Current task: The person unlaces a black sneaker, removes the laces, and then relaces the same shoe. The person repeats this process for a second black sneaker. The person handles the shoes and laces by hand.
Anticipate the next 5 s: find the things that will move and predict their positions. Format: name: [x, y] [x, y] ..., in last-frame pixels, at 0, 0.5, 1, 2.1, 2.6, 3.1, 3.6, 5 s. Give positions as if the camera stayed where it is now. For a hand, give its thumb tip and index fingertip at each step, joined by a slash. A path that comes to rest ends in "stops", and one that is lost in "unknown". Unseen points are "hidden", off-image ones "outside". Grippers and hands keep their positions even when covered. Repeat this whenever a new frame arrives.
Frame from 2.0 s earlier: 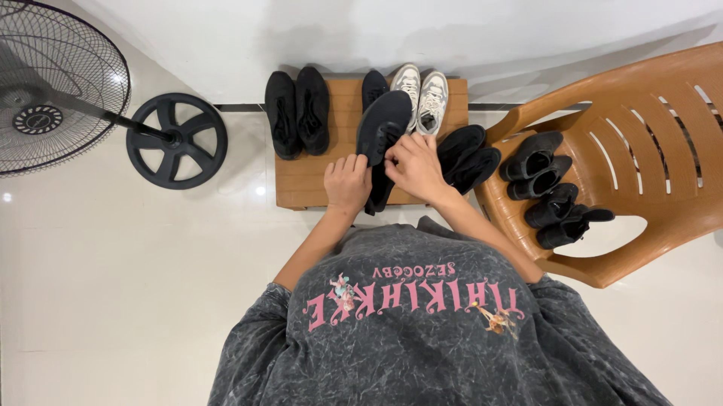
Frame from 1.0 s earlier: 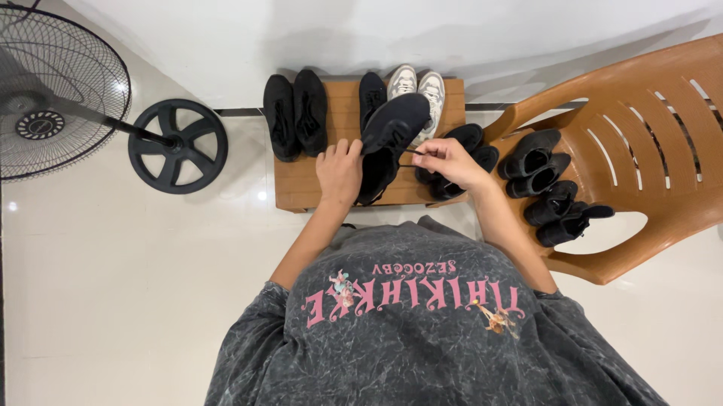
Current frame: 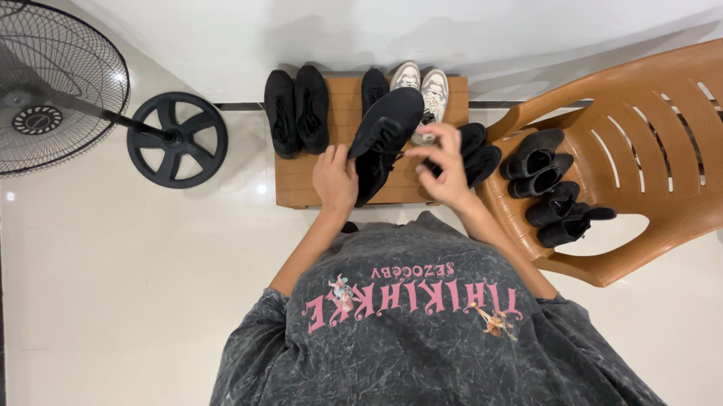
black shoelace: [395, 151] [404, 139] [411, 144] [386, 143] [396, 152] [399, 142] [396, 146] [400, 140]
left hand: [350, 158]/[350, 150] [362, 158]/[360, 148] [349, 161]/[347, 153] [359, 163]/[353, 160] [372, 166]/[366, 162] [369, 167]/[364, 162] [366, 167]/[362, 163] [363, 159]/[359, 158]
right hand: [421, 166]/[412, 152] [426, 145]/[426, 144] [451, 138]/[454, 127] [411, 168]/[406, 164] [394, 154]/[397, 150] [407, 151]/[405, 135] [406, 141]/[404, 135] [414, 146]/[414, 129]

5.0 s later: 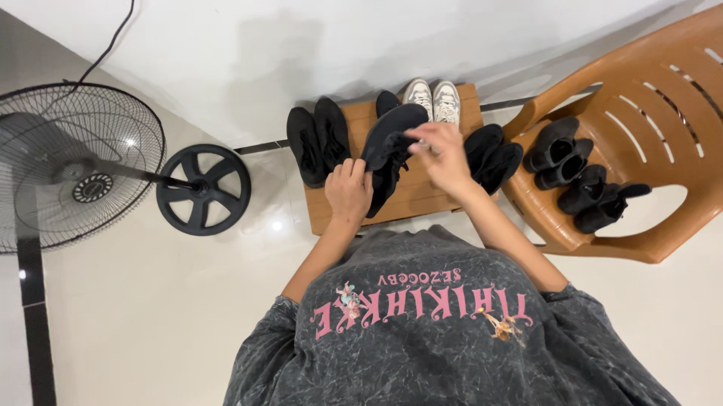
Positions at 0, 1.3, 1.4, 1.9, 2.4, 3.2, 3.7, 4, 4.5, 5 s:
black sneaker: [387, 150] [382, 139] [387, 138] [386, 125] [356, 115] [398, 134] [401, 145] [394, 145] [384, 139] [382, 140]
black shoelace: [400, 147] [403, 154] [391, 138] [390, 142] [411, 164] [402, 145] [415, 145] [420, 147] [423, 142] [429, 139]
left hand: [368, 169]/[363, 169] [362, 165]/[356, 164] [366, 164]/[362, 162] [373, 154]/[366, 155] [360, 152]/[354, 152] [371, 169]/[368, 159] [371, 170]/[368, 161] [364, 166]/[362, 158] [357, 164]/[354, 156] [354, 164]/[352, 156]
right hand: [414, 150]/[412, 135] [423, 149]/[424, 137] [407, 162]/[408, 149] [393, 182]/[390, 179] [447, 162]/[445, 160] [415, 147]/[418, 153] [429, 141]/[428, 144] [442, 142]/[450, 148] [449, 133]/[452, 134] [468, 120]/[462, 145]

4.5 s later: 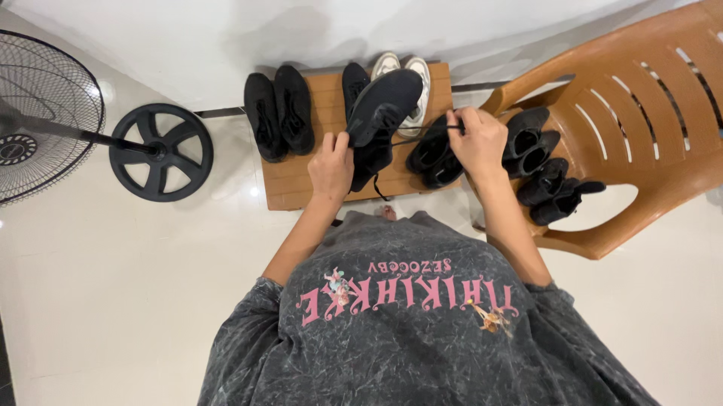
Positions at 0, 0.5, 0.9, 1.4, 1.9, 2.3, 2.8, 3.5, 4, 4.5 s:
black sneaker: [378, 122] [376, 123] [375, 122] [383, 126] [388, 133] [394, 136] [393, 150] [395, 148] [391, 147] [380, 137]
black shoelace: [418, 127] [423, 125] [447, 124] [391, 125] [397, 138] [406, 140] [397, 160] [395, 153] [404, 152] [396, 144]
left hand: [347, 146]/[346, 137] [344, 145]/[342, 137] [344, 148]/[343, 138] [349, 150]/[349, 140] [365, 155]/[362, 146] [365, 154]/[363, 145] [369, 160]/[367, 154] [372, 168]/[365, 163] [372, 168]/[365, 164] [363, 161]/[356, 160]
right hand: [445, 121]/[449, 122] [466, 109]/[457, 135] [505, 95]/[512, 115] [399, 137]/[399, 130] [398, 138]/[398, 135] [414, 136]/[412, 138] [395, 153]/[406, 151] [394, 154]/[402, 160] [420, 151]/[419, 151] [433, 136]/[433, 129]

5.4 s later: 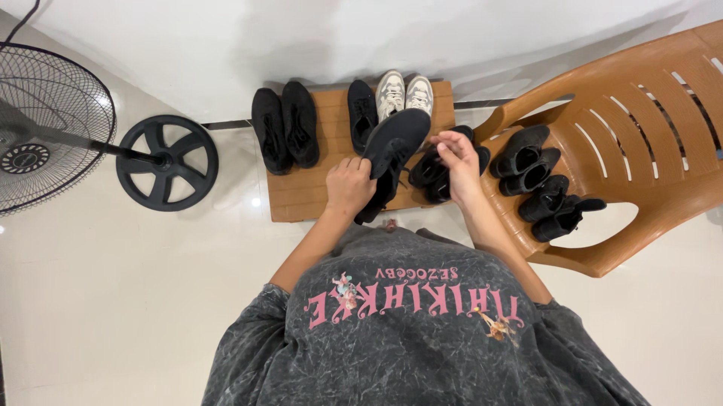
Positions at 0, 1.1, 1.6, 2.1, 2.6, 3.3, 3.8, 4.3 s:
black sneaker: [390, 156] [373, 139] [377, 144] [379, 140] [394, 141] [402, 152] [400, 147] [396, 156]
black shoelace: [404, 158] [386, 146] [380, 136] [379, 133] [397, 136] [397, 142] [388, 141] [392, 153]
left hand: [372, 177]/[365, 173] [361, 160]/[352, 167] [366, 161]/[356, 173] [373, 159]/[362, 173] [382, 164]/[367, 174] [352, 149]/[356, 149] [367, 156]/[368, 149] [392, 155]/[392, 147]
right hand: [441, 143]/[441, 134] [434, 156]/[437, 140] [399, 160]/[403, 161] [407, 171]/[418, 171] [415, 158]/[417, 149] [427, 157]/[431, 148] [422, 157]/[427, 149] [412, 164]/[414, 155]

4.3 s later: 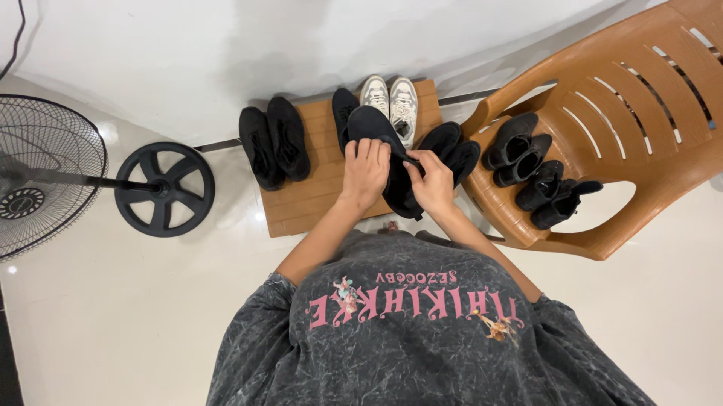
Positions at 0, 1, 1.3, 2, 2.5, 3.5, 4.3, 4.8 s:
black sneaker: [391, 156] [386, 158] [380, 149] [381, 155] [388, 163] [395, 166] [390, 141] [380, 145]
black shoelace: [386, 152] [372, 157] [369, 156] [330, 138] [377, 154] [360, 162] [397, 134] [409, 137]
left hand: [387, 155]/[386, 147] [351, 145]/[348, 144] [352, 151]/[337, 140] [309, 126]/[309, 127] [388, 158]/[386, 152] [333, 115]/[333, 118] [373, 171]/[364, 162] [366, 172]/[355, 166]
right hand: [407, 162]/[409, 152] [415, 157]/[413, 149] [409, 158]/[406, 146] [413, 161]/[409, 151] [412, 166]/[406, 155] [421, 165]/[422, 157] [408, 161]/[418, 146] [444, 137]/[440, 131]

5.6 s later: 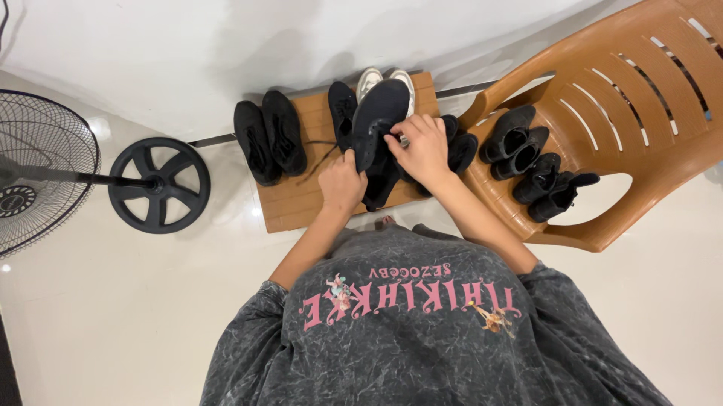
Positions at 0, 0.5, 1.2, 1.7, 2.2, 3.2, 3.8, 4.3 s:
black sneaker: [377, 133] [383, 146] [382, 144] [375, 143] [379, 147] [384, 139] [370, 139] [381, 145]
black shoelace: [385, 132] [395, 140] [410, 139] [396, 145] [394, 149] [396, 147] [390, 133] [392, 144]
left hand: [361, 171]/[353, 161] [363, 172]/[354, 160] [348, 162]/[345, 154] [348, 163]/[342, 158] [352, 168]/[345, 161] [356, 166]/[351, 155] [349, 168]/[340, 154] [361, 174]/[353, 164]
right hand: [390, 139]/[395, 134] [403, 140]/[400, 146] [425, 127]/[431, 132] [417, 150]/[417, 135] [398, 155]/[403, 161] [405, 146]/[407, 154] [438, 135]/[443, 137] [394, 146]/[401, 144]

